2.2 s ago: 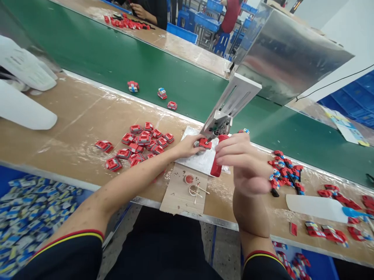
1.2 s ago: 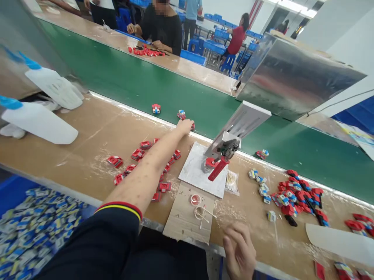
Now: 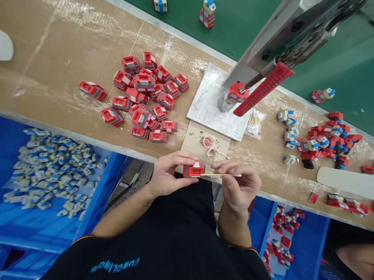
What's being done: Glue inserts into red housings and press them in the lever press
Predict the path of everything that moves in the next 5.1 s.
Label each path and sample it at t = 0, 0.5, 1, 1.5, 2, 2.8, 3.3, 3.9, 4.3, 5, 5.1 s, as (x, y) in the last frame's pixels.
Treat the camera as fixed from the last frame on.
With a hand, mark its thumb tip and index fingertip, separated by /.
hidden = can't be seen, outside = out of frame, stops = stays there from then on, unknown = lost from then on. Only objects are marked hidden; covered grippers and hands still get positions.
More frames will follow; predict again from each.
red housing with grey stripe: (194, 170) (192, 172) (191, 171) (192, 172) (186, 166) (193, 168) (191, 168) (187, 165) stops
thin wooden glue swab: (221, 175) (211, 174) (215, 174) (215, 175) (226, 159) (208, 172) (208, 171) (210, 171) (210, 170) (209, 175) (208, 176)
left hand: (200, 181)/(198, 164) (201, 181)/(199, 166) (201, 180)/(199, 165) (200, 178)/(199, 168) (192, 169)/(193, 162) (200, 176)/(196, 163) (199, 176)/(195, 164) (196, 170)/(192, 162) stops
right hand: (226, 175)/(228, 176) (214, 173)/(217, 173) (217, 173)/(220, 175) (217, 174)/(219, 175) (225, 159)/(224, 161) (212, 175)/(215, 176) (210, 174)/(213, 177) (213, 172)/(215, 176) (213, 172)/(213, 175) (214, 176)/(215, 181) (212, 176)/(213, 181)

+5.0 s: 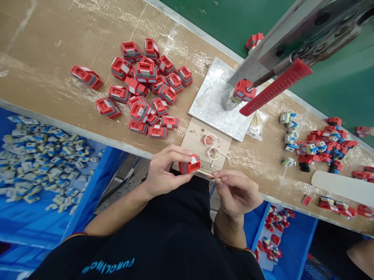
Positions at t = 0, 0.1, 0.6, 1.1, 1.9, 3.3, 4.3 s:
red housing with fitted insert: (243, 92) (243, 92) (243, 92) (243, 92) (243, 92) (243, 92) (247, 104)
red housing with grey stripe: (190, 165) (190, 165) (189, 165) (179, 156) (179, 155) (162, 149) (132, 137)
blue, white and yellow insert: (285, 118) (285, 118) (285, 118) (285, 118) (305, 145) (167, 158) (140, 149)
thin wooden glue swab: (210, 175) (210, 176) (210, 172) (217, 157) (223, 154) stops
left hand: (195, 169)/(192, 163) (196, 169)/(193, 163) (195, 169)/(192, 163) (184, 162)/(177, 151) (180, 158)/(178, 141) (175, 163)/(167, 139) (122, 139)/(131, 125)
right hand: (215, 177)/(217, 182) (213, 177)/(214, 182) (216, 174)/(219, 178) (219, 161)/(216, 157) (285, 144)/(297, 123) (246, 131)/(251, 115) (246, 106)/(250, 100)

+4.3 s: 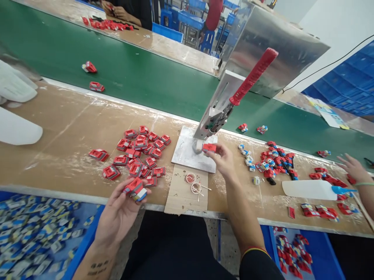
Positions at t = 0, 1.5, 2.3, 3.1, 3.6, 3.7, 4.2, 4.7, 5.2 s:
red press lever handle: (254, 76) (219, 145) (210, 145) (222, 149) (215, 151) (211, 150) (208, 144) stops
red housing with fitted insert: (207, 148) (261, 138) stops
red housing with grey stripe: (134, 187) (201, 140) stops
red housing with grey stripe: (97, 86) (97, 86) (97, 86) (97, 86) (97, 86) (97, 86) (97, 86) (157, 100) (149, 189)
blue, white and yellow insert: (140, 195) hidden hidden hidden hidden hidden hidden (198, 148) (198, 148)
left hand: (129, 190)/(133, 179) (205, 147)/(204, 139) (205, 147)/(204, 139) (205, 148)/(205, 138) (206, 148)/(205, 139) (205, 147)/(205, 139) (197, 145)/(199, 133) (167, 99)/(163, 95) (157, 196)/(146, 176)
right hand: (207, 149)/(209, 145) (208, 178)/(198, 167) (202, 157)/(206, 154) (231, 161)/(222, 154) (218, 163)/(213, 158) (213, 164)/(211, 161) (217, 167)/(218, 154) unknown

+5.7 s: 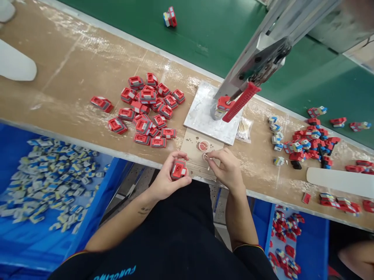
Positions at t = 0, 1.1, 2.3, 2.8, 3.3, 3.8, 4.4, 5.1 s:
red housing with grey stripe: (179, 170) (188, 174) (184, 173) (184, 173) (186, 175) (187, 175) (183, 170) (187, 173)
thin wooden glue swab: (213, 159) (217, 178) (208, 176) (205, 175) (205, 175) (201, 176) (215, 159) (199, 176)
left hand: (191, 178)/(185, 158) (197, 185)/(194, 171) (194, 178)/(192, 170) (193, 176)/(191, 170) (197, 182)/(194, 172) (197, 184)/(195, 172) (192, 178)/(190, 168) (196, 179)/(195, 170)
right hand: (209, 156)/(206, 159) (225, 175)/(230, 178) (211, 177)/(217, 179) (206, 177)/(210, 180) (209, 177)/(213, 178) (204, 176)/(208, 178) (214, 158)/(212, 161) (203, 176)/(204, 182)

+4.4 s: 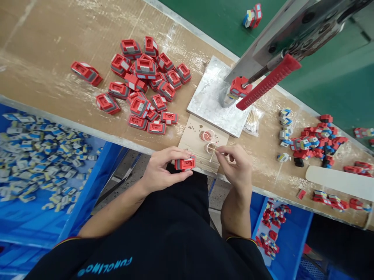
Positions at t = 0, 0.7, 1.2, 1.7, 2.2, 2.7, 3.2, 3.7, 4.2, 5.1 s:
red housing with grey stripe: (185, 163) (189, 166) (189, 166) (188, 166) (188, 166) (189, 167) (187, 165) (167, 152) (163, 146) (206, 170)
blue, white and yellow insert: (285, 112) (285, 112) (285, 112) (285, 112) (285, 112) (285, 112) (285, 112) (285, 112) (296, 108) (221, 176)
thin wooden glue swab: (220, 152) (204, 172) (204, 172) (205, 173) (204, 174) (203, 174) (222, 167) (220, 150) stops
left hand: (193, 171)/(192, 160) (198, 173)/(198, 163) (197, 172)/(197, 163) (195, 170)/(196, 163) (195, 171)/(196, 163) (196, 171)/(197, 164) (194, 170)/(194, 163) (173, 156)/(169, 147) (170, 151)/(162, 139) (206, 179)/(221, 167)
right hand: (218, 151)/(216, 154) (209, 172)/(210, 179) (208, 172)/(210, 179) (209, 172)/(212, 179) (208, 173)/(211, 180) (207, 172)/(208, 180) (233, 169)/(237, 174) (235, 151)/(235, 143) (279, 113)/(288, 102) (213, 184)/(224, 172)

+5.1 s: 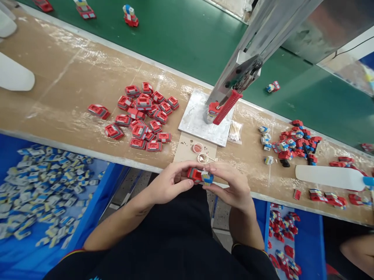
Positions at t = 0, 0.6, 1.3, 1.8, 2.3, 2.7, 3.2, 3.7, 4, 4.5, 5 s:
red press lever handle: (227, 107) (227, 107) (227, 107) (227, 107) (243, 117) outside outside outside hidden (245, 118) (246, 111)
red housing with grey stripe: (215, 108) (215, 108) (215, 108) (215, 108) (215, 108) (215, 108) (261, 90) (267, 83) stops
red housing with grey stripe: (195, 175) (194, 169) (192, 170) (189, 179) (142, 136) (142, 128) (174, 108) (209, 106) (214, 110) stops
blue, white and yellow insert: (212, 115) (212, 115) (212, 115) (212, 115) (212, 115) (212, 115) (259, 91) (272, 79) stops
blue, white and yellow insert: (207, 177) (197, 179) (194, 181) (190, 191) (137, 147) (147, 137) hidden hidden hidden hidden hidden
left hand: (196, 183)/(207, 170) (200, 188)/(203, 168) (196, 190)/(197, 163) (194, 201)/(192, 168) (131, 146)/(139, 127) (148, 138)/(136, 121) (181, 119)/(169, 107) (209, 113)/(205, 105) (214, 117)/(212, 109) (215, 116)/(219, 109) (213, 117)/(218, 112)
right hand: (202, 187)/(206, 171) (197, 198)/(198, 167) (198, 188)/(199, 162) (195, 195)/(196, 166) (244, 146)/(227, 118) (224, 105)/(230, 103) (253, 90)/(252, 99) (313, 27)/(311, 19) unknown

